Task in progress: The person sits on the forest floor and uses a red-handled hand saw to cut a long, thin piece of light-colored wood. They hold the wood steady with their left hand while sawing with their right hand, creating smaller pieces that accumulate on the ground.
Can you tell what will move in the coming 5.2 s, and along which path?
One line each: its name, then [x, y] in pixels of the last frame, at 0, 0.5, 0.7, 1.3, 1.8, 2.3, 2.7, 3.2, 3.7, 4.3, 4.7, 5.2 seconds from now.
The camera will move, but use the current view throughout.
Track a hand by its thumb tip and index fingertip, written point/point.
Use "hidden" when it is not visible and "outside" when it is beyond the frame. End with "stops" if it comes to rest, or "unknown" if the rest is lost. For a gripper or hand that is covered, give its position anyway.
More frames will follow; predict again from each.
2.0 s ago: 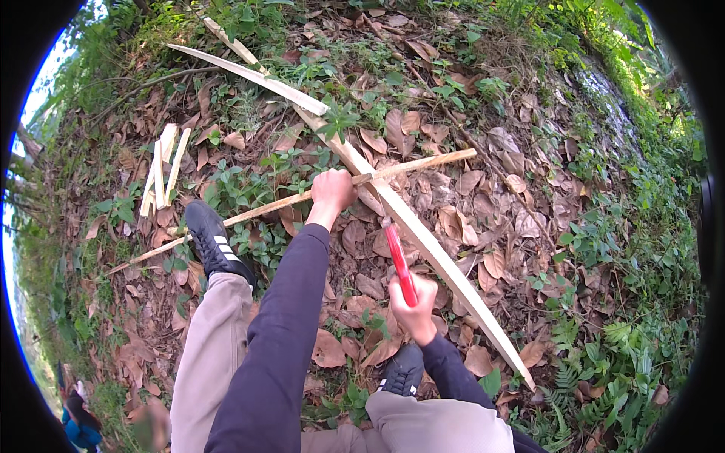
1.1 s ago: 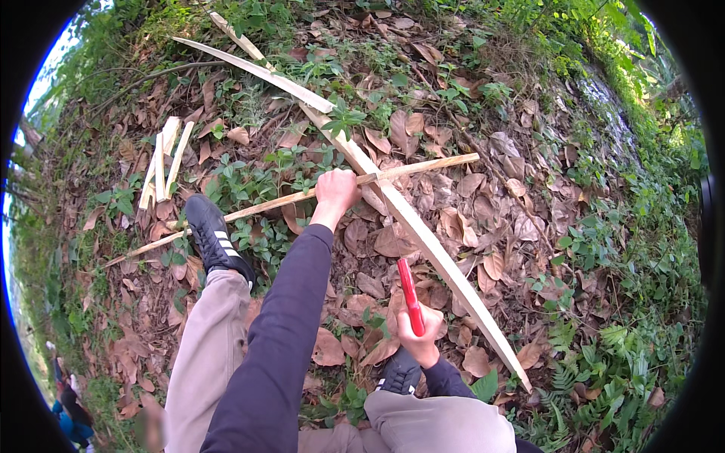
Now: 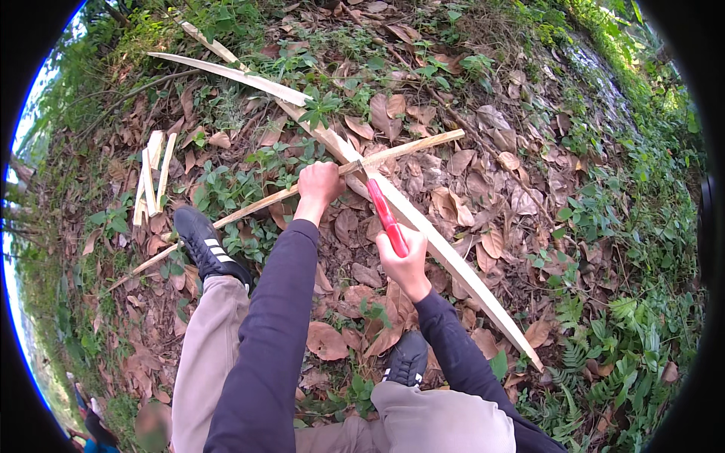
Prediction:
red-handled hand saw: [377, 195] [380, 214] [390, 226] [376, 200] [398, 236] [386, 220] [383, 201] [383, 187] [385, 205] [393, 233] [397, 229] [401, 231]
right hand: [383, 234]/[387, 242] [385, 257]/[390, 265] [395, 274]/[395, 278] [381, 241]/[388, 253] [403, 280]/[403, 284] [391, 264]/[393, 269] [389, 247]/[392, 255] [391, 232]/[394, 241] [388, 251]/[393, 262] [395, 279]/[396, 280] [399, 274]/[400, 275] [400, 273]/[400, 274]

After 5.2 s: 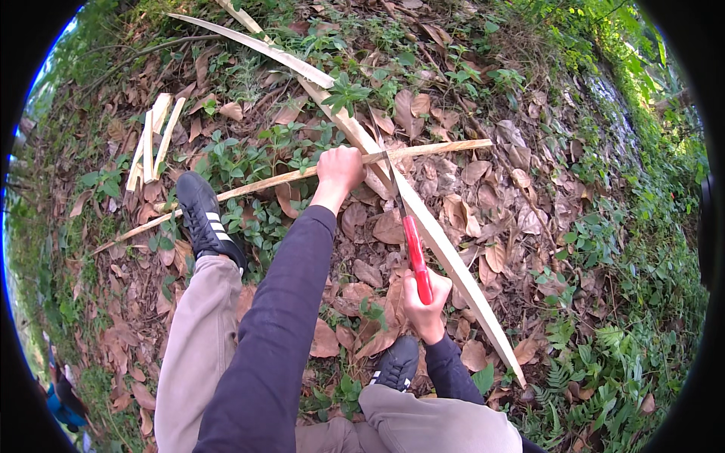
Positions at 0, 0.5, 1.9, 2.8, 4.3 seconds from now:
red-handled hand saw: [412, 233] [398, 184] [395, 182] [388, 184] [414, 261]
right hand: [406, 276]/[406, 277] [399, 228]/[401, 236] [393, 226]/[399, 241] [389, 225]/[395, 238] [409, 294]/[415, 305]

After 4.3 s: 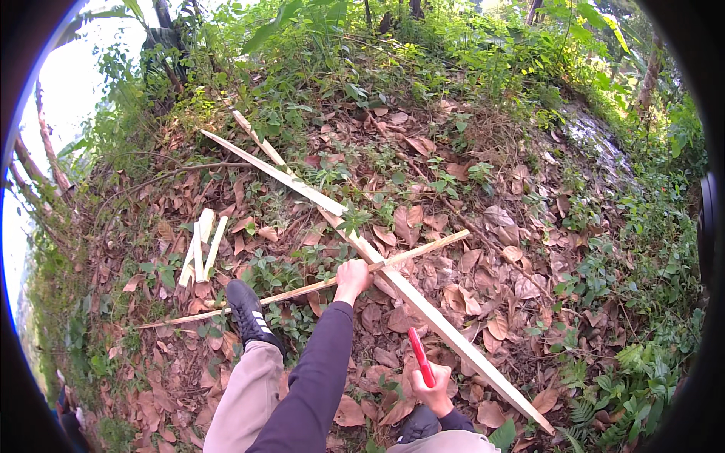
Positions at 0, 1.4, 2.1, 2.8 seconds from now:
red-handled hand saw: [416, 340] [402, 312] [391, 300] [396, 300]
right hand: [415, 364]/[421, 373] [403, 342]/[411, 352] [396, 334]/[401, 340] [397, 330]/[407, 338]

